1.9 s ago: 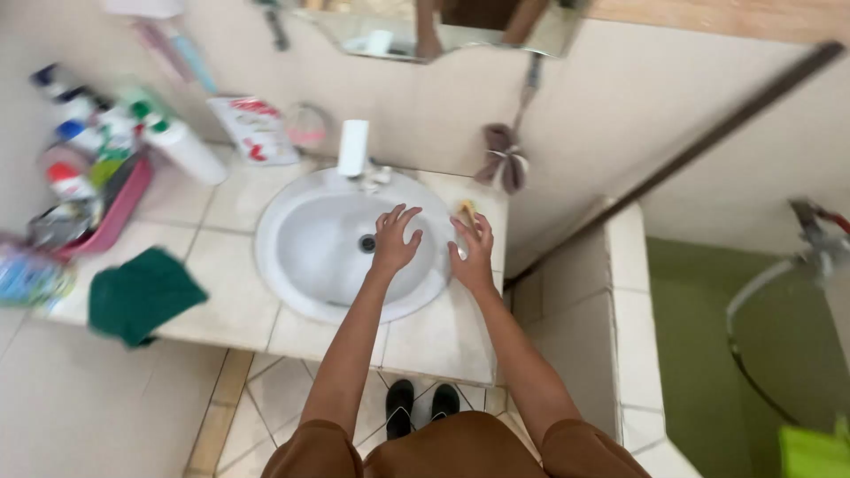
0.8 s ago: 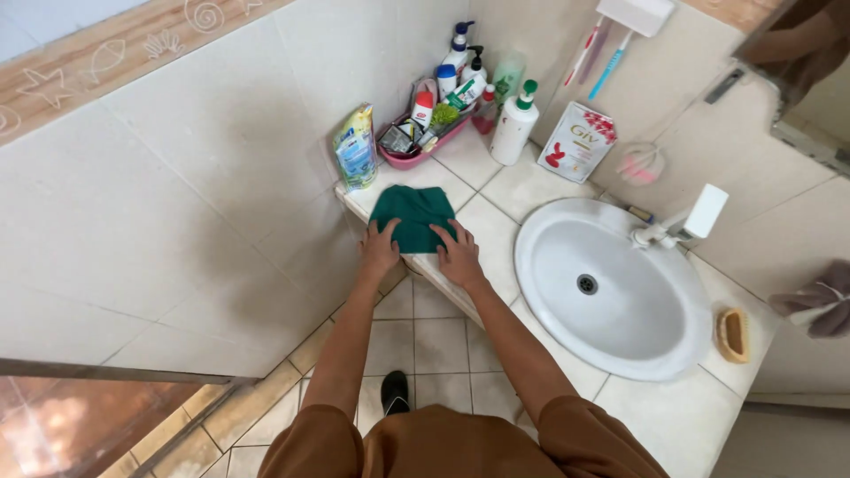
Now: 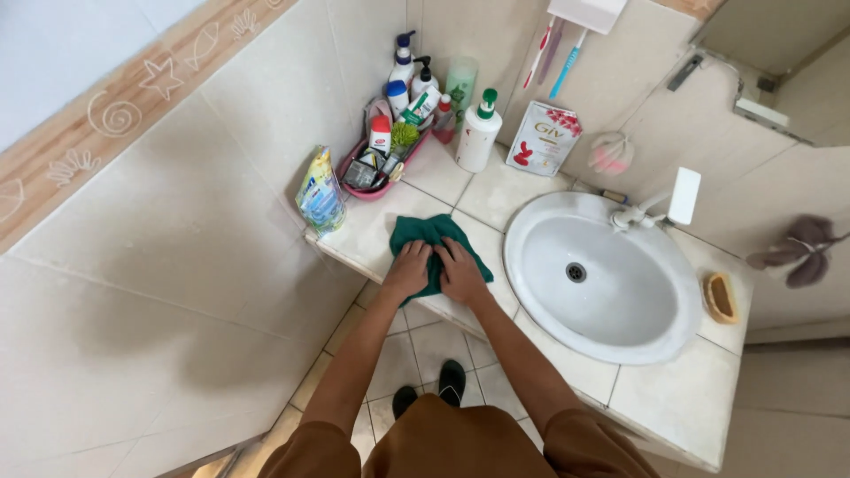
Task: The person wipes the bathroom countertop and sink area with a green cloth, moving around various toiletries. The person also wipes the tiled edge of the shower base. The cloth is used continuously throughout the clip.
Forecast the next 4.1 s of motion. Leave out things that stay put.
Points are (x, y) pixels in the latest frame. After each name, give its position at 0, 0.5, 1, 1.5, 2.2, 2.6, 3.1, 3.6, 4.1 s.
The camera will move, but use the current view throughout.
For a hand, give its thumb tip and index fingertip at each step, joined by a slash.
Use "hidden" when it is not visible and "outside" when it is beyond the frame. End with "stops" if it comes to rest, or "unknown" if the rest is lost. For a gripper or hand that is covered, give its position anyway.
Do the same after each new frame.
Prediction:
green cloth: (437, 252) (456, 253) (453, 234) (440, 243) (445, 238) (448, 223) (461, 215) (448, 206) (427, 211)
left hand: (425, 267)/(430, 258) (450, 270)/(456, 246) (442, 252)/(440, 224) (428, 267)/(416, 240) (436, 257)/(435, 229) (440, 242)/(445, 216) (454, 235)/(465, 210) (442, 220)/(451, 198) (420, 224)/(420, 197)
right hand: (442, 271)/(432, 245) (462, 261)/(470, 252) (448, 250)/(448, 220) (432, 266)/(426, 236) (440, 259)/(443, 230) (447, 240)/(455, 217) (460, 237)/(475, 215) (445, 222)/(461, 199) (423, 219)/(428, 195)

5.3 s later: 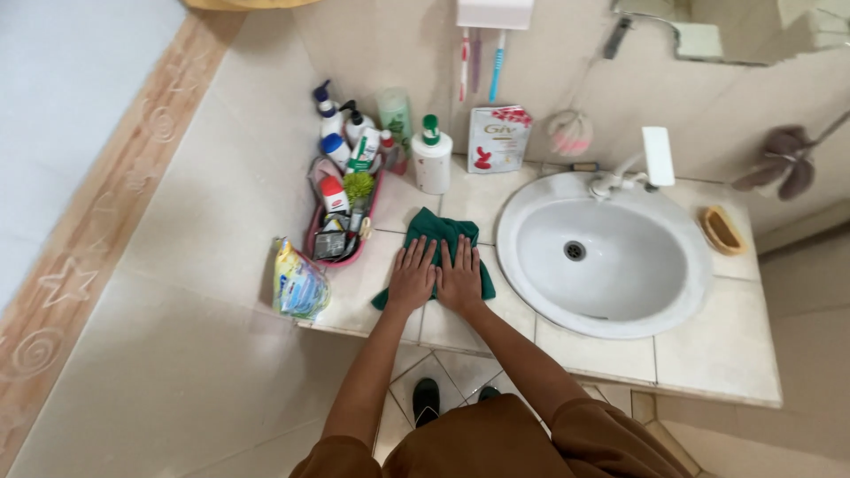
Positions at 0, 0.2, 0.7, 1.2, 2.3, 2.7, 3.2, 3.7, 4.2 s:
green cloth: (438, 254) (410, 250) (445, 243) (433, 241) (458, 248) (403, 263) (425, 250) (440, 255) (407, 276)
left hand: (434, 265)/(436, 239) (405, 265)/(403, 240) (445, 257)/(441, 229) (427, 256)/(430, 230) (457, 258)/(462, 233) (393, 277)/(389, 250) (422, 261)/(419, 235) (438, 265)/(441, 242) (400, 287)/(390, 263)
right hand: (436, 269)/(441, 241) (408, 261)/(409, 232) (451, 254)/(446, 229) (430, 255)/(436, 227) (462, 265)/(464, 239) (400, 279)/(395, 252) (430, 256)/(433, 238) (444, 269)/(448, 243) (405, 294)/(394, 265)

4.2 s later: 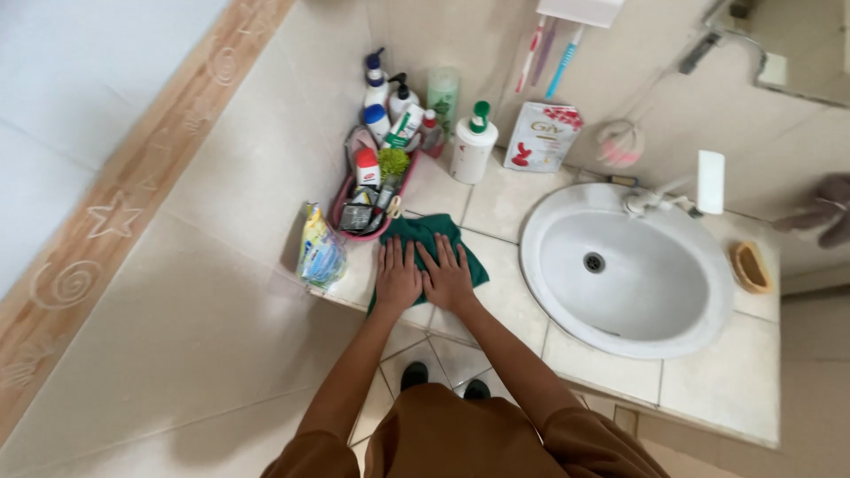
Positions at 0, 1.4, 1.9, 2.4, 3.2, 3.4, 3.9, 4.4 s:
green cloth: (426, 256) (440, 249) (482, 254) (439, 247) (454, 261) (469, 238) (478, 248) (494, 240)
left hand: (417, 266)/(411, 240) (432, 259)/(429, 233) (479, 260)/(486, 235) (431, 254)/(434, 229) (451, 267)/(454, 242) (463, 245)/(466, 219) (476, 253)/(487, 232) (491, 245)/(502, 227)
right hand: (422, 274)/(415, 243) (438, 267)/(433, 237) (482, 268)/(489, 240) (436, 260)/(438, 230) (454, 277)/(456, 248) (465, 251)/(468, 223) (476, 264)/(486, 237) (492, 257)/(504, 231)

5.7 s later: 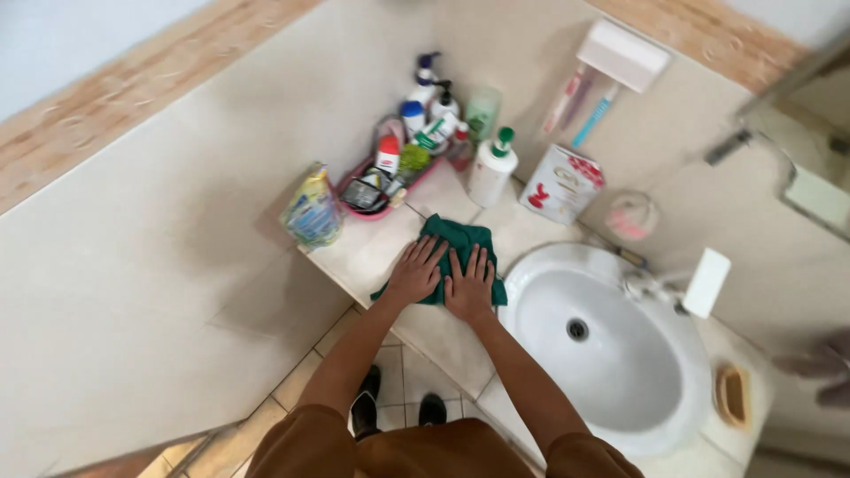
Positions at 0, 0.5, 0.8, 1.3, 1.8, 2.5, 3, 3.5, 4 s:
green cloth: (449, 262) (402, 283) (384, 276) (405, 283) (426, 272) (436, 264) (442, 266) (452, 278) (456, 274)
left hand: (439, 268)/(449, 242) (387, 296)/(390, 268) (376, 289)/(372, 260) (391, 292)/(389, 262) (412, 275)/(415, 251) (429, 262)/(432, 237) (439, 265)/(441, 241) (447, 275)/(450, 250) (459, 275)/(470, 251)
right hand: (445, 278)/(451, 249) (392, 301)/(392, 272) (379, 292)/(375, 265) (402, 285)/(404, 259) (421, 275)/(430, 256) (434, 273)/(445, 244) (443, 272)/(450, 245) (453, 284)/(466, 256) (462, 277)/(480, 252)

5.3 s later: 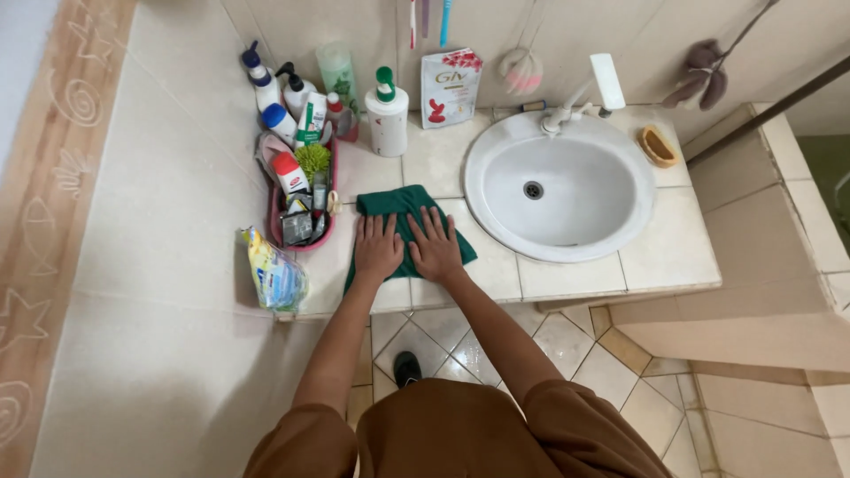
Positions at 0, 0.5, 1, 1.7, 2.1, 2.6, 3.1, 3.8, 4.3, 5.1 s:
green cloth: (406, 232) (494, 258) (610, 271) (678, 234) (683, 226) (693, 227) (686, 231) (673, 213) (678, 217) (663, 229)
left hand: (398, 234)/(395, 211) (491, 255)/(493, 231) (615, 281)/(630, 259) (676, 233)/(682, 217) (680, 222)/(690, 205) (693, 225)/(698, 207) (678, 235)/(682, 215) (673, 216)/(671, 196) (677, 223)/(682, 202) (662, 232)/(671, 208)
right hand: (409, 245)/(407, 215) (501, 265)/(505, 235) (629, 284)/(637, 261) (686, 237)/(705, 218) (682, 227)/(701, 207) (690, 235)/(705, 211) (685, 240)/(695, 216) (684, 220)/(691, 196) (679, 226)/(685, 200) (656, 231)/(661, 209)

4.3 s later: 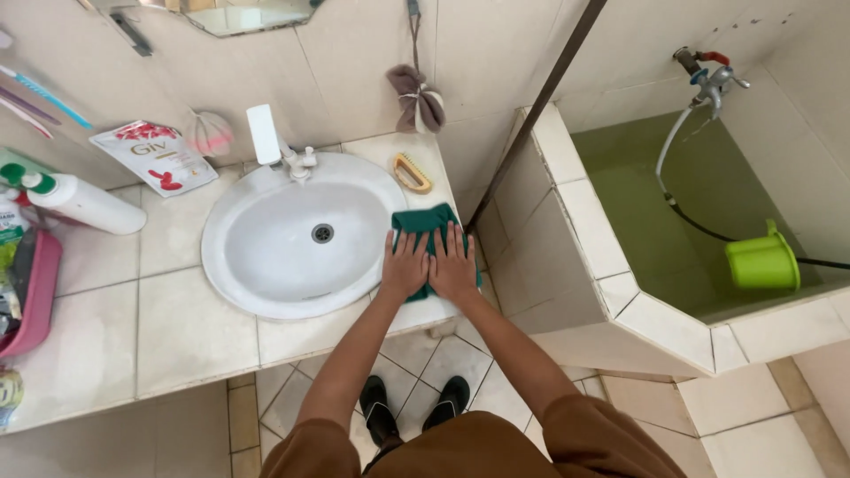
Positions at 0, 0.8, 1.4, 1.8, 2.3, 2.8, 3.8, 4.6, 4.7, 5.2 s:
green cloth: (429, 247) (410, 263) (296, 327) (211, 337) (340, 317) (380, 313) (189, 351) (156, 313) (154, 323) (99, 347)
left hand: (428, 254)/(429, 231) (402, 268)/(407, 242) (276, 336)/(276, 306) (200, 351)/(182, 326) (345, 322)/(334, 291) (387, 317)/(384, 291) (187, 368)/(166, 344) (157, 318)/(133, 299) (149, 333)/(128, 312) (91, 357)/(52, 356)
right hand: (430, 256)/(435, 229) (407, 266)/(414, 241) (287, 333)/(296, 301) (209, 354)/(200, 324) (352, 323)/(344, 297) (393, 315)/(391, 291) (179, 370)/(158, 347) (155, 314)/(131, 294) (153, 331)/(130, 309) (95, 355)/(64, 352)

